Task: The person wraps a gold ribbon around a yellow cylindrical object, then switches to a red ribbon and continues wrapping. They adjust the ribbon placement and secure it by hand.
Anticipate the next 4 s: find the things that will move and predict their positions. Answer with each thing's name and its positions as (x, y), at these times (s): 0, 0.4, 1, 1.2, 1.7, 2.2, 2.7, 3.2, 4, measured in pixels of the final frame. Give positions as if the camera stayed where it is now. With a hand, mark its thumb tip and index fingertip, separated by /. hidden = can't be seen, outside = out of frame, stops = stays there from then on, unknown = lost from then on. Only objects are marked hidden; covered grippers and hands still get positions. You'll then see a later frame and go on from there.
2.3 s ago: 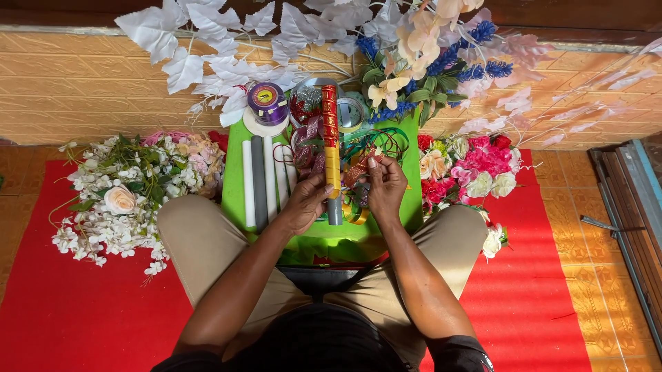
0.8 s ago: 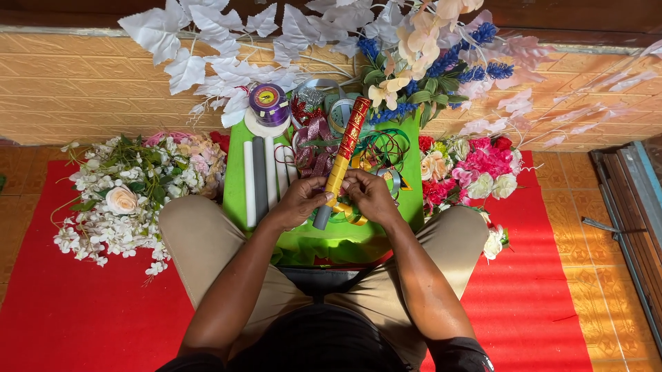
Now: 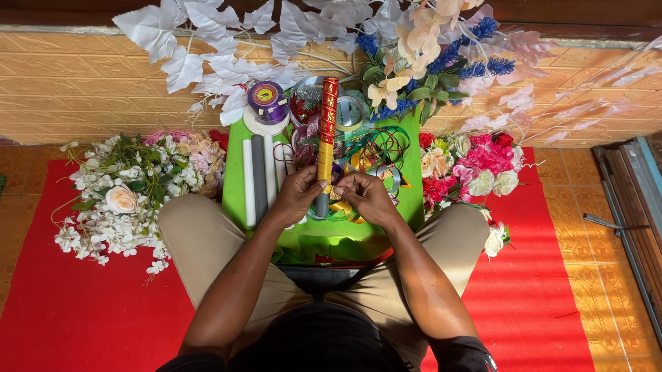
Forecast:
grey tube wrapped in red and gold: (326, 146) (327, 146) (327, 148) (325, 147) (324, 146) (324, 146) (314, 143) (300, 139) (295, 138)
copper glitter ribbon piece: (333, 191) (333, 190) (333, 191) (332, 191) (331, 190) (330, 190) (324, 186) (317, 179) (314, 178)
left hand: (326, 182)/(330, 170) (329, 183)/(330, 162) (331, 187)/(330, 161) (330, 186)/(328, 161) (331, 187)/(328, 161) (331, 188)/(327, 161) (326, 182)/(321, 157) (319, 175)/(311, 152) (317, 174)/(308, 152)
right hand: (336, 191)/(336, 189) (336, 190)/(336, 188) (335, 192)/(335, 189) (337, 189)/(337, 188) (337, 188)/(337, 187) (335, 188)/(336, 185) (333, 183)/(332, 183) (323, 189)/(320, 181) (318, 195)/(318, 183)

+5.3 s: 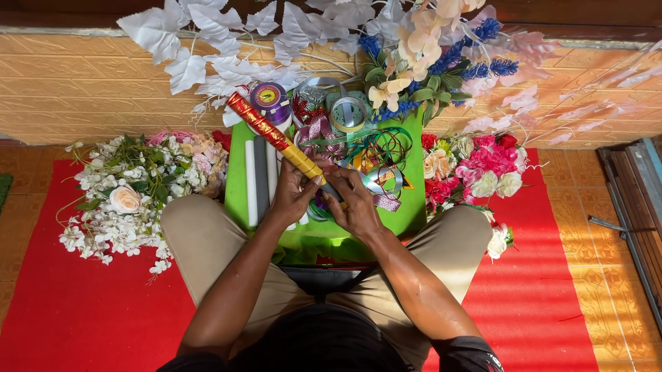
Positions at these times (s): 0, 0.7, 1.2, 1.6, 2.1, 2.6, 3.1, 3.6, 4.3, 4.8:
grey tube wrapped in red and gold: (284, 147) (258, 151) (266, 156) (270, 159) (275, 162) (281, 164) (281, 161) (282, 162) (280, 159) (271, 154)
copper glitter ribbon piece: (320, 181) (309, 175) (312, 184) (316, 188) (321, 175) (338, 173) (337, 171) (335, 174) (330, 175) (326, 177)
left hand: (323, 177)/(309, 151) (289, 157)/(277, 145) (302, 162)/(289, 151) (307, 167)/(293, 153) (316, 169)/(300, 156) (322, 174)/(305, 155) (319, 174)/(306, 157) (321, 177)/(311, 159) (322, 176)/(311, 160) (319, 175)/(306, 156)
right hand: (327, 191)/(324, 175) (331, 190)/(335, 169) (324, 195)/(319, 182) (330, 190)/(316, 182) (336, 182)/(332, 182) (345, 173)/(347, 178) (344, 174)/(348, 178) (344, 176)/(350, 174) (337, 182)/(342, 172) (330, 187)/(336, 175)

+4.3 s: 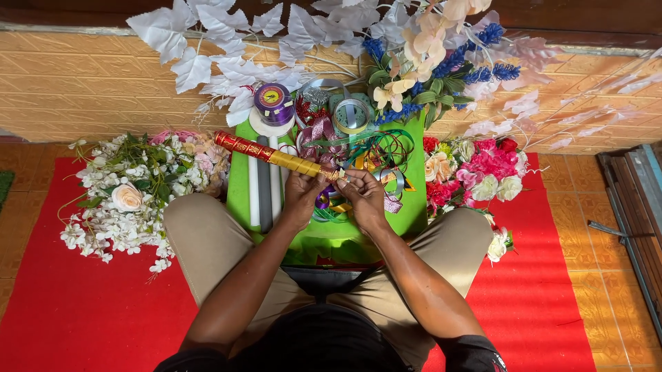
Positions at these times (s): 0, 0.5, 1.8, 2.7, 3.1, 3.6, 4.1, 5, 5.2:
left hand: (324, 176)/(313, 161) (321, 176)/(308, 156) (324, 179)/(314, 160) (310, 169)/(301, 152) (312, 170)/(302, 151) (281, 156)/(285, 149) (297, 163)/(290, 151) (288, 159)/(296, 154) (286, 158)/(292, 156)

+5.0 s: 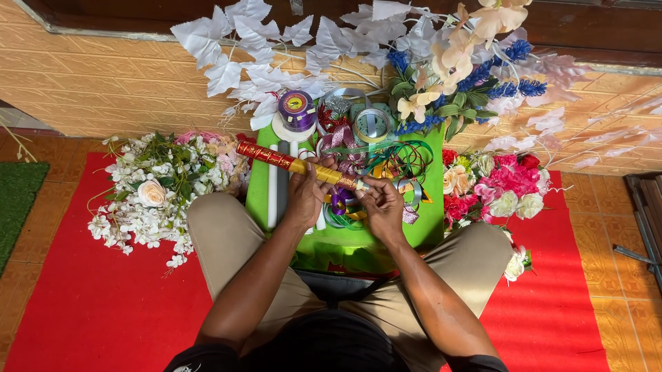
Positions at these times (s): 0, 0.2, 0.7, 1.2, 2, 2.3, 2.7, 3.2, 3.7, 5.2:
left hand: (310, 164)/(317, 159) (307, 162)/(313, 161) (317, 167)/(322, 163) (327, 171)/(325, 165) (327, 172)/(332, 163) (339, 182)/(332, 166) (341, 180)/(330, 165) (343, 183)/(335, 169) (338, 180)/(340, 174) (316, 169)/(329, 168)
right hand: (360, 191)/(365, 180) (352, 197)/(358, 185) (355, 196)/(361, 185) (353, 197)/(359, 185) (356, 194)/(363, 183) (355, 194)/(360, 182) (354, 192)/(360, 178) (356, 196)/(362, 183) (353, 197)/(351, 181) (348, 198)/(348, 182)

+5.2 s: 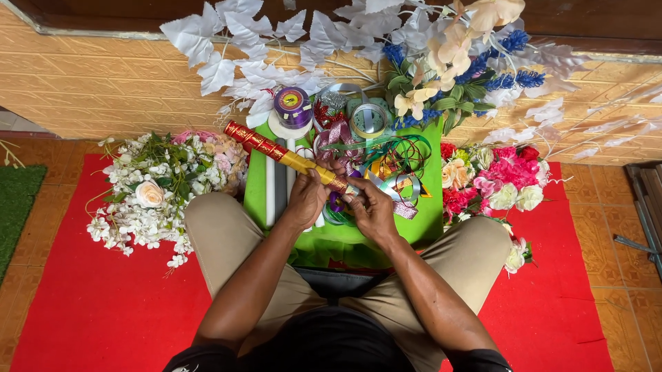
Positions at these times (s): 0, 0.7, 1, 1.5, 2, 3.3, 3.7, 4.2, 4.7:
left hand: (312, 167)/(326, 166) (297, 168)/(314, 163) (303, 169)/(318, 166) (304, 163)/(316, 156) (301, 159)/(314, 155) (324, 173)/(315, 156) (335, 182)/(319, 157) (339, 188)/(325, 157) (333, 181)/(327, 158)

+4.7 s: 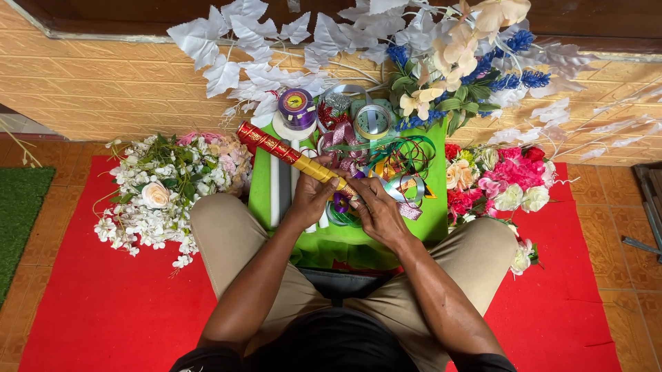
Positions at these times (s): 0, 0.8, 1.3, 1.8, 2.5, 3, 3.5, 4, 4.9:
grey tube wrapped in red and gold: (301, 162) (299, 162) (301, 163) (300, 163) (298, 168) (299, 168) (301, 169) (313, 152) (318, 133)
copper glitter ribbon piece: (349, 191) (349, 187) (350, 184) (350, 182) (349, 178) (352, 179) (353, 180) (361, 178) (353, 176)
left hand: (338, 180)/(332, 158) (320, 169)/(324, 154) (331, 173)/(328, 155) (338, 177)/(327, 158) (336, 171)/(323, 161) (339, 171)/(327, 161) (339, 173)/(325, 159) (343, 173)/(330, 159) (362, 179)/(351, 171)
right hand: (353, 200)/(345, 178) (353, 198)/(347, 176) (356, 194)/(354, 177) (358, 190)/(357, 177) (361, 189)/(364, 189) (366, 185)/(369, 184) (367, 183)/(372, 181) (372, 180)/(378, 178) (365, 186)/(373, 184)

